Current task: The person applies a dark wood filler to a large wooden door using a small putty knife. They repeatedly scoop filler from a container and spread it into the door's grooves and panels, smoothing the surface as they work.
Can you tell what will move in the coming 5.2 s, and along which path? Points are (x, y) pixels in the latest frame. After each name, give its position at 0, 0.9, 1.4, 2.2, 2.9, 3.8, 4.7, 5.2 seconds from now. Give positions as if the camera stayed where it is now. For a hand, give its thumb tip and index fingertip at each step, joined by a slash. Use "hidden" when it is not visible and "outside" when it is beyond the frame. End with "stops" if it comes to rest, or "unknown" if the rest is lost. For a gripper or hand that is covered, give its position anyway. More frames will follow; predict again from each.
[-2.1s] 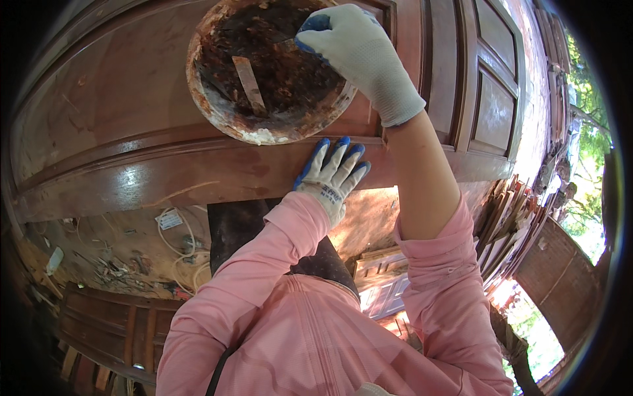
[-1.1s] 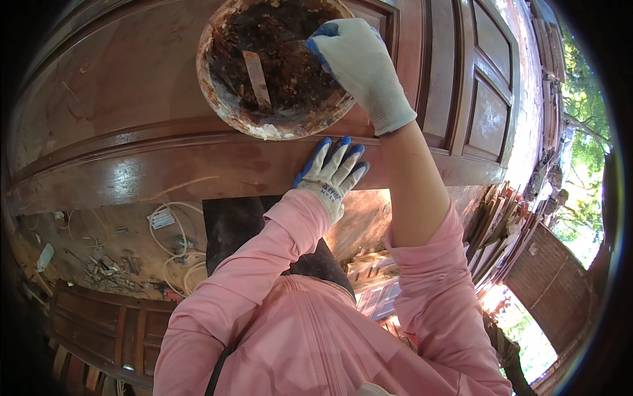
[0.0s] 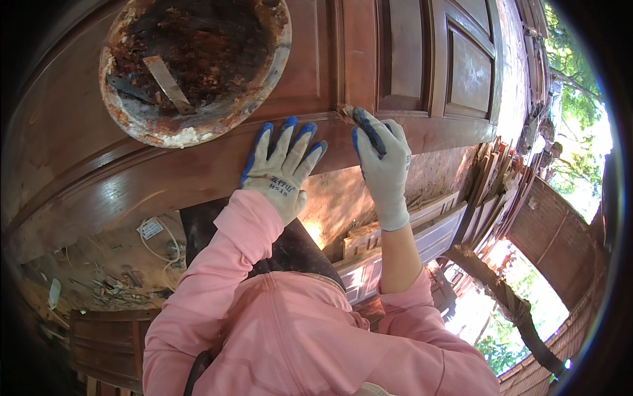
small putty knife: (356, 119) (353, 128) (367, 126) (351, 112) (352, 113) (347, 103) (349, 111) (346, 103)
right hand: (360, 131)/(361, 112) (351, 138)/(351, 125) (363, 135)/(363, 121) (359, 122)/(354, 112) (363, 120)/(356, 108) (357, 110)/(350, 99) (354, 117)/(351, 109) (352, 111)/(350, 102)

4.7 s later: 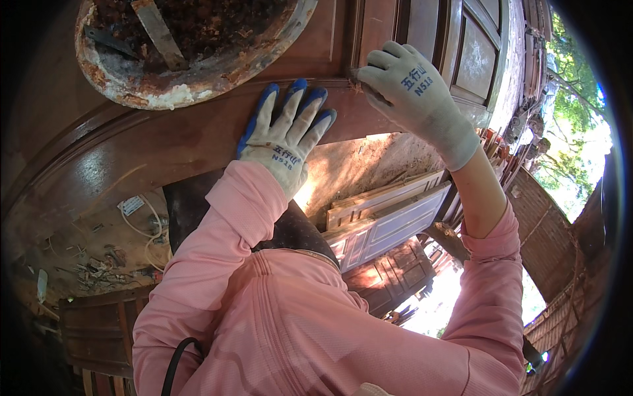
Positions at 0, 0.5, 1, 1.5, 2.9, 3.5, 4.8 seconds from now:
small putty knife: (360, 79) (358, 71) (356, 76) (354, 78) (373, 97) (363, 79) (399, 91)
right hand: (365, 87)/(363, 77) (364, 80)/(363, 70) (363, 81)/(363, 73) (361, 84)/(361, 78) (372, 103)/(371, 86) (369, 88)/(365, 74) (402, 103)/(401, 84)

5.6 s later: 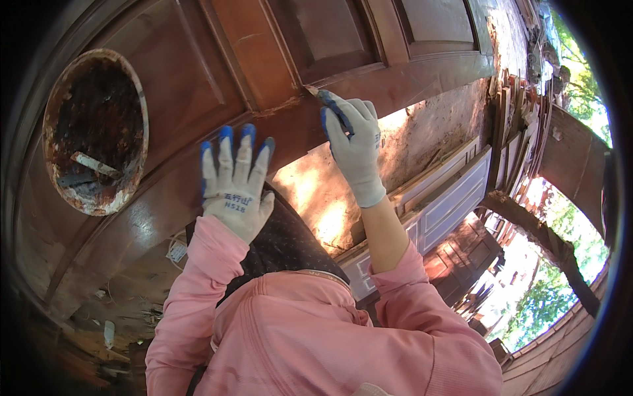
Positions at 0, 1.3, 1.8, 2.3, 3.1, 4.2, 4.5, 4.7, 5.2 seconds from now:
small putty knife: (324, 98) (324, 94) (312, 103) (312, 115) (315, 102) (299, 102) (302, 101) (297, 107) (318, 102)
left hand: (269, 196)/(268, 141) (279, 195)/(285, 140) (287, 196)/(289, 142) (285, 204)/(294, 150) (287, 213)/(296, 158) (285, 205)/(287, 153) (288, 208)/(289, 155) (289, 202)/(286, 149) (282, 214)/(295, 160)
right hand: (328, 111)/(325, 93) (330, 108)/(327, 89) (312, 119)/(313, 102) (309, 129)/(313, 110) (315, 112)/(317, 98) (292, 121)/(303, 98) (284, 129)/(306, 104) (274, 136)/(291, 115) (304, 130)/(321, 102)

